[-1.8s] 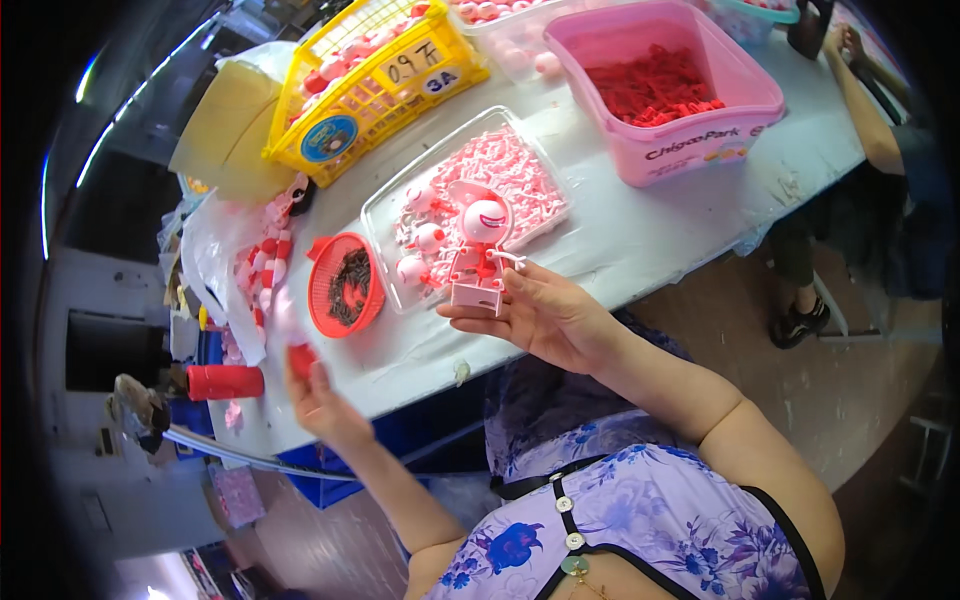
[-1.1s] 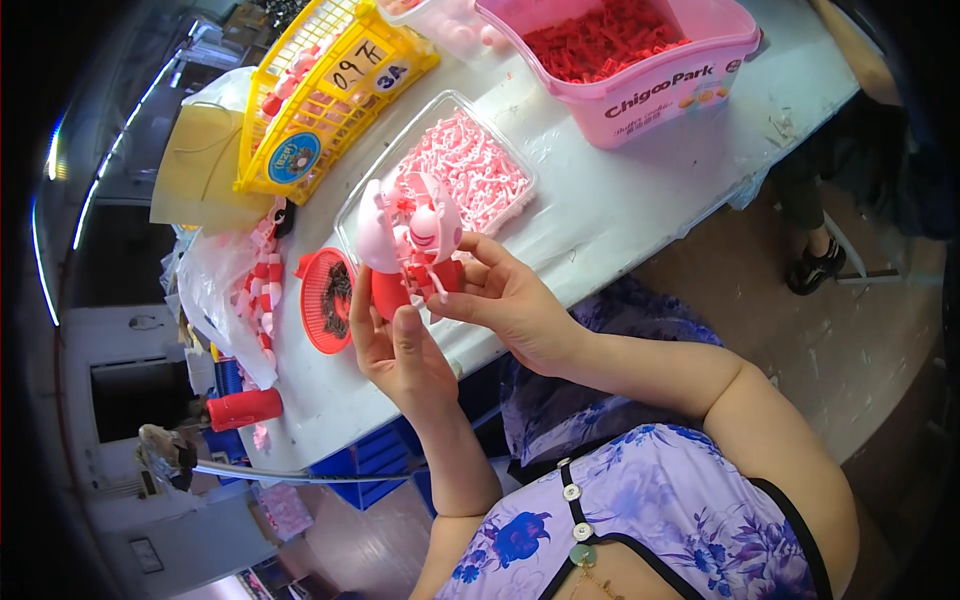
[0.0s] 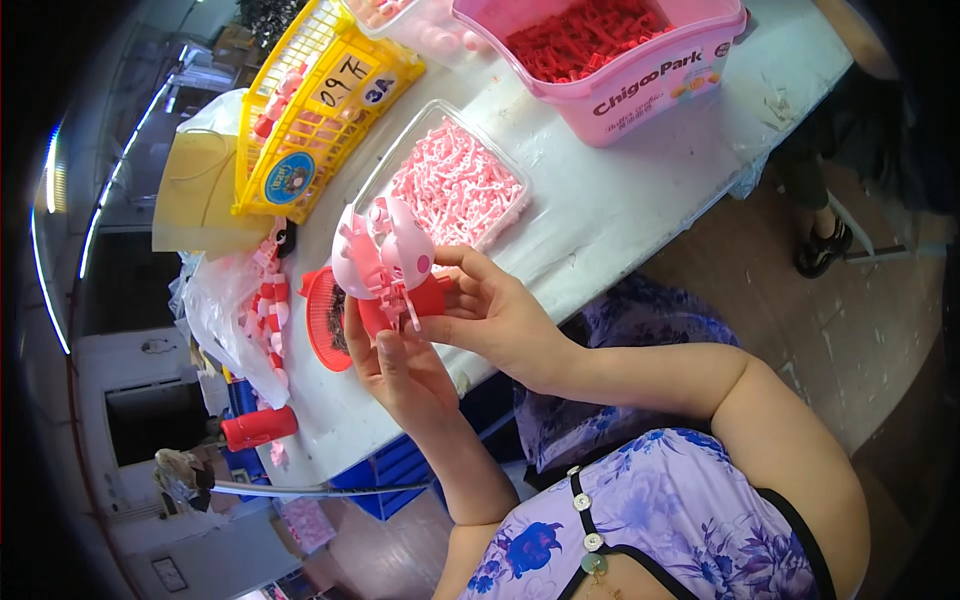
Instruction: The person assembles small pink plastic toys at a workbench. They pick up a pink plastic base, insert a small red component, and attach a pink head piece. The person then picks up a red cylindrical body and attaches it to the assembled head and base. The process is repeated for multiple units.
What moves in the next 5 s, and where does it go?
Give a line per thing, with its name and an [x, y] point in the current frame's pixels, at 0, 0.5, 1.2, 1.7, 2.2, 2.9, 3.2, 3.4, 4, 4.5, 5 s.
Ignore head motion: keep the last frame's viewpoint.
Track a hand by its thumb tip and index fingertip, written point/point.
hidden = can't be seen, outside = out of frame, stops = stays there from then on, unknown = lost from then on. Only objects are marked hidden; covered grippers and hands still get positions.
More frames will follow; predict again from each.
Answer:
pink pig toy front half with arms and inner frame: [410, 262] [426, 258] [464, 307] [463, 301] [461, 297] [426, 313] [407, 314] [402, 320] [409, 314] [434, 301] [434, 298]
pink and red pig toy back shell: [362, 274] [315, 306] [370, 342] [382, 353] [373, 358] [371, 343] [357, 337] [355, 337] [370, 328] [400, 310] [401, 309]
left hand: [380, 337]/[347, 290] [334, 362]/[304, 321] [369, 327]/[343, 313] [363, 359]/[340, 351] [411, 354]/[382, 347] [395, 396]/[353, 349] [384, 399]/[353, 340] [384, 399]/[349, 342] [394, 384]/[354, 330] [422, 362]/[377, 321] [424, 361]/[378, 323]
right hand: [418, 328]/[415, 258] [447, 302]/[421, 258] [493, 325]/[453, 310] [492, 324]/[456, 304] [489, 320]/[452, 292] [438, 362]/[427, 303] [425, 376]/[413, 306] [419, 383]/[408, 306] [422, 374]/[411, 301] [440, 348]/[425, 297] [445, 342]/[424, 296]

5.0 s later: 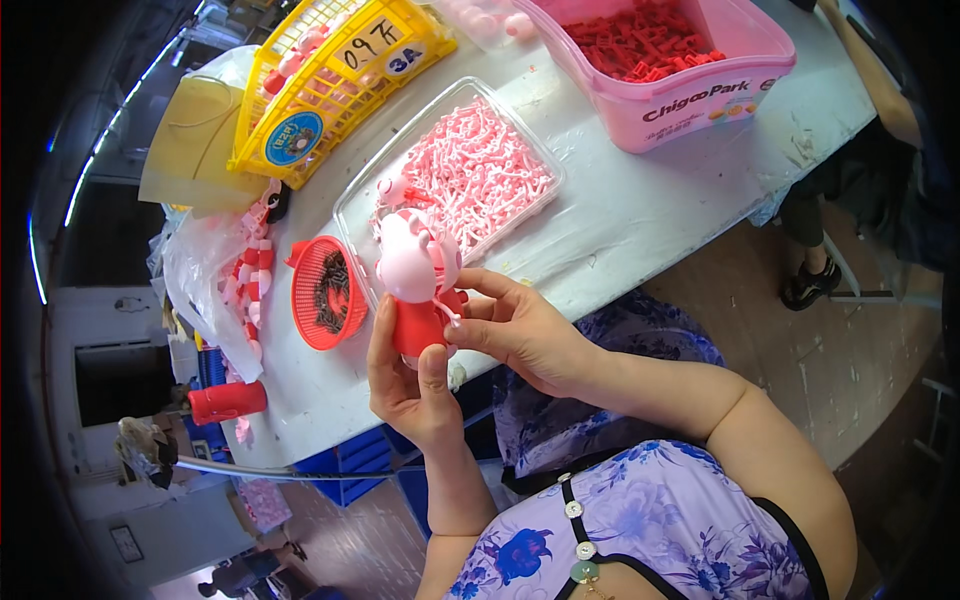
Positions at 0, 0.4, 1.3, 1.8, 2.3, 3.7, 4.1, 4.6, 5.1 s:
pink pig toy front half with arms and inner frame: [444, 282] [443, 278] [464, 269] [544, 419] [589, 439] [587, 379] [603, 379] [600, 385] [601, 403]
pink and red pig toy back shell: [408, 289] [408, 287] [436, 270] [537, 407] [585, 429] hidden hidden hidden [586, 406]
left hand: [430, 349]/[380, 302] [433, 342]/[384, 298] [465, 310]/[408, 270] [542, 451]/[519, 396] [582, 472]/[572, 425] [575, 402]/[579, 375] [591, 399]/[598, 378] [609, 411]/[607, 384] [612, 447]/[600, 396]
right hand: [453, 331]/[431, 280] [453, 331]/[430, 280] [462, 302]/[447, 265] [585, 408]/[565, 321] [607, 447]/[589, 412] [608, 333]/[576, 339] [620, 322]/[589, 340] [606, 333]/[592, 345] [590, 396]/[584, 380]

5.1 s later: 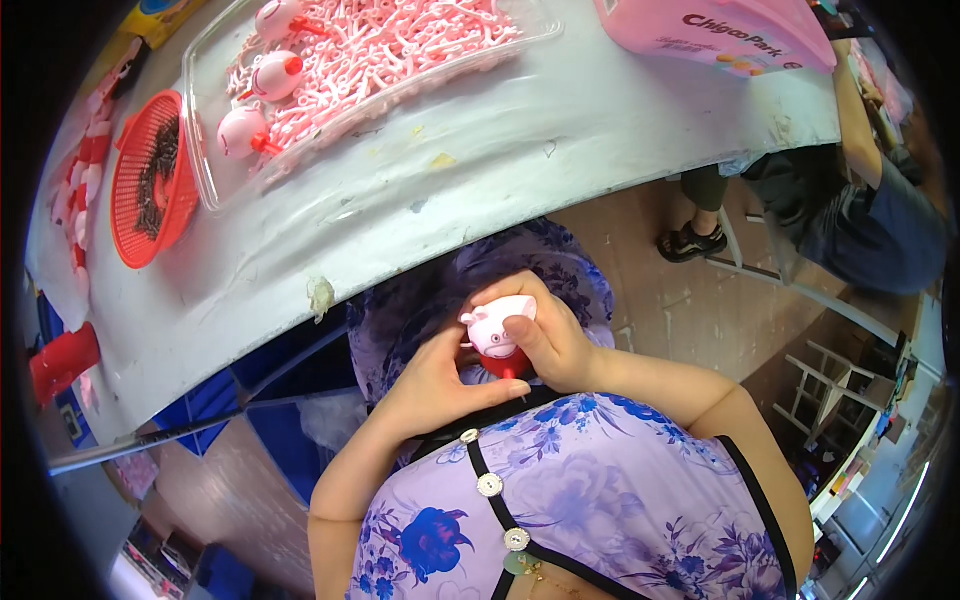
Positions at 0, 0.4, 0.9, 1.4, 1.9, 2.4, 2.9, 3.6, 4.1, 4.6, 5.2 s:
pink pig toy front half with arms and inner frame: [506, 336] [473, 367] [467, 377] [481, 388] [477, 386] [464, 362] [466, 359] [446, 304] hidden hidden hidden
pink and red pig toy back shell: [486, 339] [477, 350] [467, 364] [479, 371] [472, 369] hidden hidden hidden hidden hidden hidden
left hand: [520, 391]/[494, 325] [475, 409]/[454, 327] [459, 408]/[444, 367] [479, 401]/[466, 374] [479, 405]/[467, 367] [452, 387]/[442, 338] [445, 373]/[445, 339] [396, 322]/[399, 224] unknown
right hand: [501, 328]/[485, 305] [456, 400]/[465, 336] [504, 405]/[480, 342] [499, 418]/[478, 358] [500, 412]/[477, 349] [491, 387]/[474, 325] [495, 382]/[473, 325] [503, 360]/[473, 198] [683, 197]/[713, 166] [736, 22]/[790, 20] [723, 21]/[781, 19]

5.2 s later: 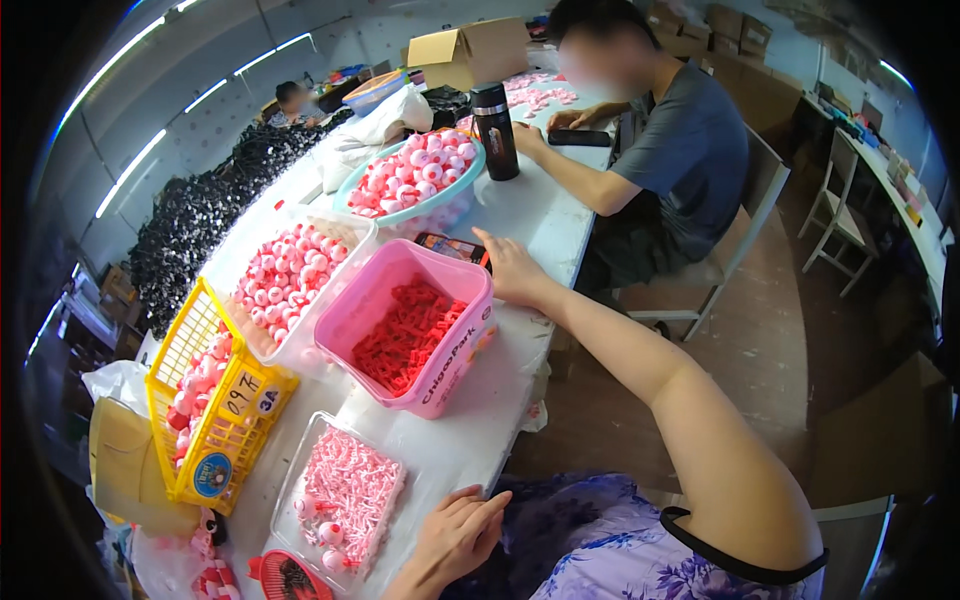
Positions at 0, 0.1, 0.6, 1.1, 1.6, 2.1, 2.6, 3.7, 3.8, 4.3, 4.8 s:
left hand: [499, 512]/[507, 493] [499, 510]/[507, 491] [498, 509]/[509, 493] [497, 511]/[508, 492] [501, 512]/[513, 493] outside [221, 545]/[219, 551] [209, 543]/[195, 526] [210, 544]/[198, 529] [215, 504]/[209, 497] [186, 509]/[187, 505]
right hand: [469, 283]/[480, 225] [471, 276]/[480, 223] [486, 291]/[476, 252] [463, 227]/[462, 199] [507, 202]/[508, 201] [526, 184]/[525, 182] [512, 194]/[510, 189] [498, 216]/[497, 212] [500, 211]/[499, 208] [524, 194]/[521, 186] [518, 195]/[514, 190]

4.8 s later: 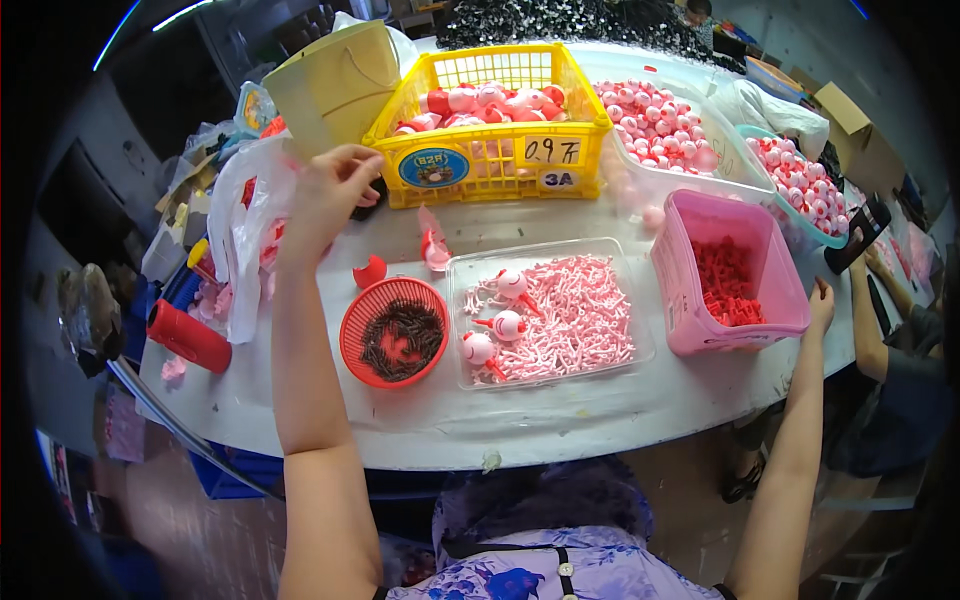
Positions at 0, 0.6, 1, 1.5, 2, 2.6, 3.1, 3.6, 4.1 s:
pink plastic toy frame with ring: [432, 242] [432, 242] [413, 252] [528, 291] [604, 386] [618, 387] [620, 367] [600, 366] [617, 361]
left hand: [379, 163]/[380, 162] [417, 188]/[416, 191] [421, 254]/[401, 255] [517, 324]/[513, 317] [585, 428]/[595, 410] [553, 354]/[548, 326] [508, 340]/[482, 345] [534, 296]/[533, 302] [487, 276]/[483, 272]
right hand: [817, 283]/[817, 276] [826, 278]/[828, 265] [721, 437]/[726, 439] [590, 423]/[576, 356] [617, 395]/[587, 360] [650, 390]/[607, 361] [653, 367]/[611, 342] [636, 365]/[591, 344] [651, 368]/[609, 341]

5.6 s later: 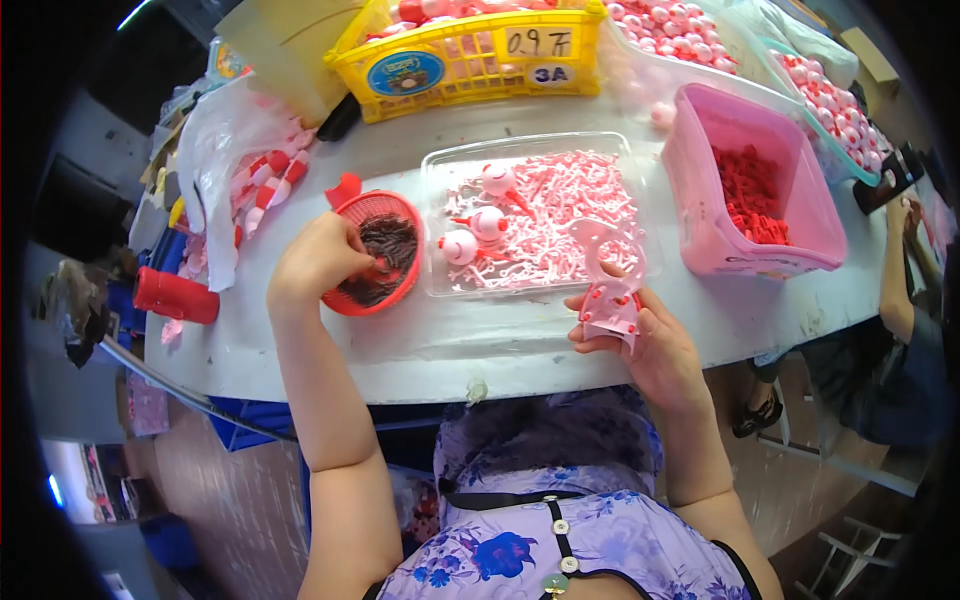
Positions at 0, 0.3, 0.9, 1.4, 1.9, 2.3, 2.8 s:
pink plastic toy frame with ring: [609, 286] [608, 283] [605, 278] [585, 280] [592, 287] [581, 278] [593, 281]
left hand: [365, 267]/[352, 267] [363, 264]/[353, 266] [451, 208]/[447, 197] [529, 195]/[530, 183] [755, 216]/[769, 188] [696, 233]/[731, 175] [712, 227]/[725, 202]

